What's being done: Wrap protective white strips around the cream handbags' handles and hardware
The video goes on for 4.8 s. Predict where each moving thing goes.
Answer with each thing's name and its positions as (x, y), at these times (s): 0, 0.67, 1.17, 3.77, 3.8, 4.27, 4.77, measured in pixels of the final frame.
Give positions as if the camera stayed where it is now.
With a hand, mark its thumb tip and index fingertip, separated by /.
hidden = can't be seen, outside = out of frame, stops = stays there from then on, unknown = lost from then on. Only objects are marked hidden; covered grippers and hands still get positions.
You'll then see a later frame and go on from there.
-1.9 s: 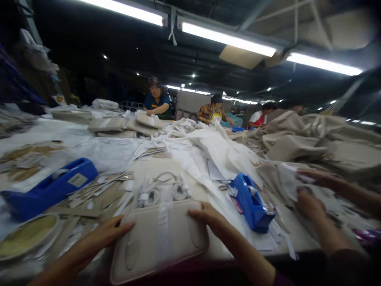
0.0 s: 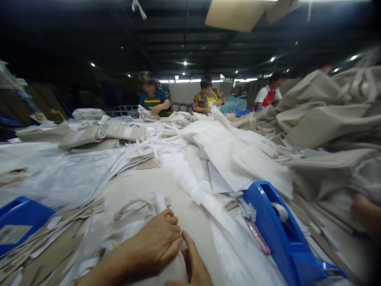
cream handbag with wrapped handles: (143, 276) (138, 246) (135, 229) (111, 248) (112, 249) (122, 273) outside
right hand: outside/(180, 232) (188, 167)/(192, 156) (185, 162)/(193, 155) (315, 218)/(299, 213) (313, 219)/(298, 213) (271, 241)/(247, 217) (142, 273)/(182, 219)

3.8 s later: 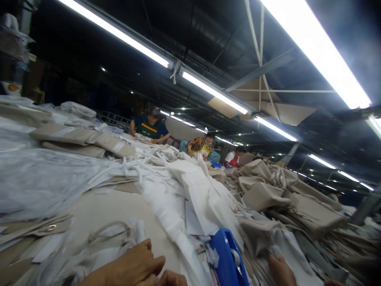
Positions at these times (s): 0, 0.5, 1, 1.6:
cream handbag with wrapped handles: (95, 272) outside outside outside
left hand: (157, 280)/(155, 283) (155, 283)/outside (157, 274)/(157, 278) outside
right hand: (255, 254)/(249, 250) (235, 263)/(222, 248) outside/(169, 249) outside/(149, 263)

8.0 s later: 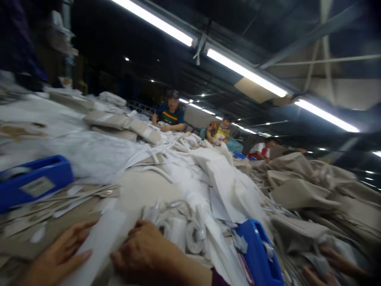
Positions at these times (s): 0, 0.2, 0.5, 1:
cream handbag with wrapped handles: (164, 274) outside outside outside
right hand: (118, 262)/(133, 263) (119, 257)/(130, 267) (123, 253)/(132, 271) (122, 258)/(132, 274)

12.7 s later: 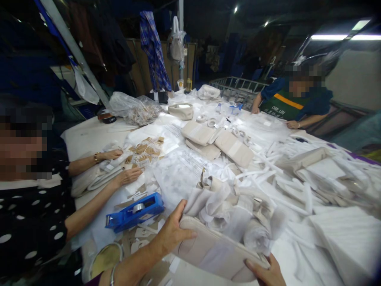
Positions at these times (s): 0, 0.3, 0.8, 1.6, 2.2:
cream handbag with wrapped handles: (219, 248) (218, 240) (211, 214) (223, 173) (234, 143)
left hand: (195, 233)/(185, 200) (197, 225)/(188, 196) (195, 194)/(184, 178) (214, 155)/(210, 149) (227, 132)/(222, 127)
right hand: (248, 257)/(248, 240) (245, 246)/(243, 230) (238, 213)/(236, 208) (248, 170)/(241, 166) (246, 140)/(249, 142)

